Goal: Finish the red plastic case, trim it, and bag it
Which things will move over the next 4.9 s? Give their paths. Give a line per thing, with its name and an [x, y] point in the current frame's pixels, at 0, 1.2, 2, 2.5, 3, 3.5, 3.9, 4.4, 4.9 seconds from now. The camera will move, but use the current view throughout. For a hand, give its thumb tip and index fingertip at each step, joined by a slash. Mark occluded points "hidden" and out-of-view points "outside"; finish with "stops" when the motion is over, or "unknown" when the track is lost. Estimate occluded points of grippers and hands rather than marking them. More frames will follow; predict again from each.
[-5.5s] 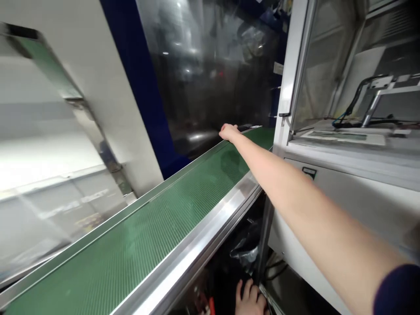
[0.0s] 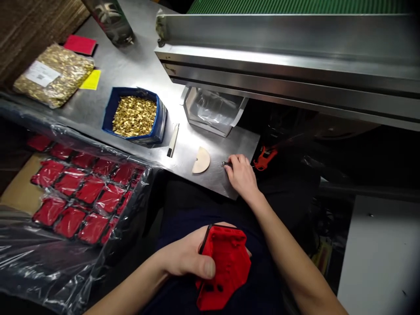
red plastic case with black trim: [224, 265] [224, 257] [227, 256] [225, 257] [223, 237] [225, 238] [227, 241] [228, 247] [223, 250]
metal nail clipper: [227, 164] [224, 229] [224, 226] [222, 228] [224, 232] [225, 231] [244, 207] [225, 223] [219, 224]
left hand: [211, 279]/[244, 242] [232, 258]/[242, 243] [228, 248]/[245, 248] [227, 249]/[244, 250] [230, 262]/[239, 221] [230, 261]/[235, 220] [226, 251]/[234, 217] [228, 242]/[245, 235] [223, 243]/[243, 236]
right hand: [226, 165]/[227, 162] [230, 238]/[225, 231] [233, 237]/[227, 225] [236, 239]/[226, 228] [226, 240]/[222, 234] [229, 238]/[222, 235] [243, 216]/[241, 210] [234, 235]/[227, 221] [230, 233]/[223, 220]

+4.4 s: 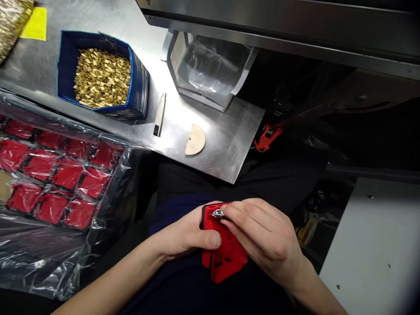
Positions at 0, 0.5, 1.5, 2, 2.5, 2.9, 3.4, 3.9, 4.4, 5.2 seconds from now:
red plastic case with black trim: [224, 243] [219, 246] [215, 222] [229, 213] [232, 219] [233, 226] [231, 219] [228, 206] [233, 210] [232, 211]
metal nail clipper: [220, 214] [217, 214] [219, 141] stops
left hand: [225, 241]/[244, 226] [218, 242]/[242, 228] [218, 201]/[222, 193] [225, 181]/[233, 188] [227, 191]/[239, 193] [230, 197]/[246, 203] [229, 191]/[244, 192] [226, 189]/[237, 186] [230, 197]/[242, 186] [233, 198]/[240, 183]
right hand: [231, 225]/[223, 212] [227, 223]/[218, 210] [237, 180]/[230, 179] [233, 234]/[229, 237] [234, 222]/[231, 233] [231, 223]/[228, 233] [230, 215]/[226, 225] [233, 214]/[224, 208] [232, 207]/[223, 200] [230, 213]/[222, 209]

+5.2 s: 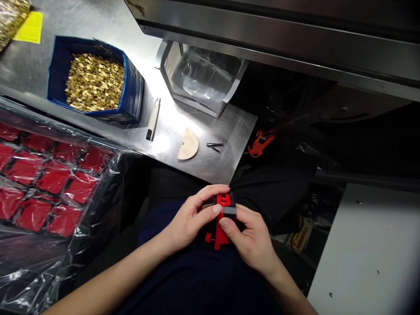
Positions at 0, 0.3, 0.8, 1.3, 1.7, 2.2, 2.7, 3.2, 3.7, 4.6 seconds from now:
red plastic case with black trim: [222, 219] [225, 223] [226, 222] [219, 214] [225, 209] [224, 208] [171, 214] [164, 221] [170, 214] [171, 212]
beige half-round pad: [188, 144] [188, 144] [188, 144] [188, 144] [188, 144] [188, 144] [188, 144] [183, 142] [215, 174] [191, 208]
left hand: [223, 205]/[231, 190] [230, 240]/[232, 198] [233, 249]/[226, 185] [223, 204]/[225, 188] [227, 248]/[223, 178] [227, 236]/[222, 178] [144, 183]/[175, 179] [150, 191]/[179, 190] [160, 185]/[183, 186] [164, 183]/[184, 186]
right hand: [220, 220]/[212, 216] [236, 217]/[228, 217] [230, 219]/[230, 218] [229, 211]/[214, 219] [238, 202]/[224, 211] [235, 204]/[223, 213] [200, 195]/[197, 212] [177, 150]/[186, 140] [208, 177]/[210, 175] [188, 212]/[195, 211]

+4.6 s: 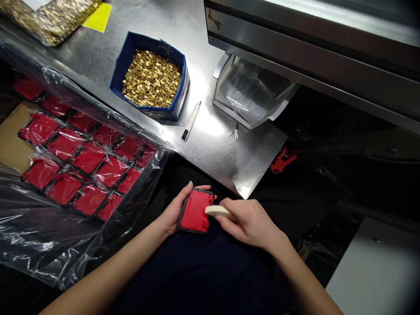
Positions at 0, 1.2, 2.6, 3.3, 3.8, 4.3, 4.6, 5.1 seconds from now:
beige half-round pad: [219, 212] [208, 212] [206, 209] [216, 210] [207, 207] [206, 217] [207, 215] [212, 169]
left hand: [194, 182]/[210, 188] [201, 183]/[211, 190] [203, 183]/[211, 191] [204, 182]/[210, 192] [205, 183]/[211, 194] [205, 182]/[210, 193] [203, 182]/[209, 193] [197, 180]/[206, 192]
right hand: [218, 216]/[223, 216] [209, 219]/[216, 221] [208, 218]/[215, 217] [212, 214]/[219, 215] [208, 216]/[214, 215] [211, 220]/[217, 220] [210, 218]/[217, 218] [209, 174]/[215, 172]

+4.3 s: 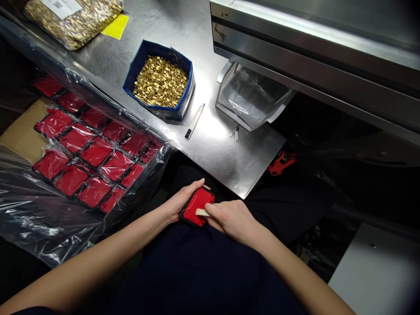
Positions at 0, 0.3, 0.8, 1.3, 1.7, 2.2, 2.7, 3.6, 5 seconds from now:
red plastic case with black trim: [198, 207] [196, 206] [195, 203] [195, 205] [197, 209] [198, 215] [200, 213] [196, 208] [243, 190]
beige half-round pad: [205, 213] [206, 211] [213, 167] [219, 163] stops
orange air blow gun: [281, 164] [281, 164] [281, 164] [276, 164] [279, 184] [249, 219] [238, 226] [265, 232] [282, 161]
left hand: [205, 179]/[210, 190] [203, 179]/[209, 189] [198, 176]/[206, 188] [192, 179]/[206, 183] [193, 192]/[203, 185] [196, 203]/[205, 191] [205, 219]/[206, 187] [194, 206]/[200, 180] [248, 177]/[240, 172]
right hand: [209, 215]/[215, 215] [209, 213]/[215, 214] [209, 170]/[215, 170] [278, 166]/[277, 159] [283, 184]/[275, 174] [263, 221]/[261, 219] [257, 228]/[262, 226] [276, 224]/[275, 222] [303, 172]/[302, 167]

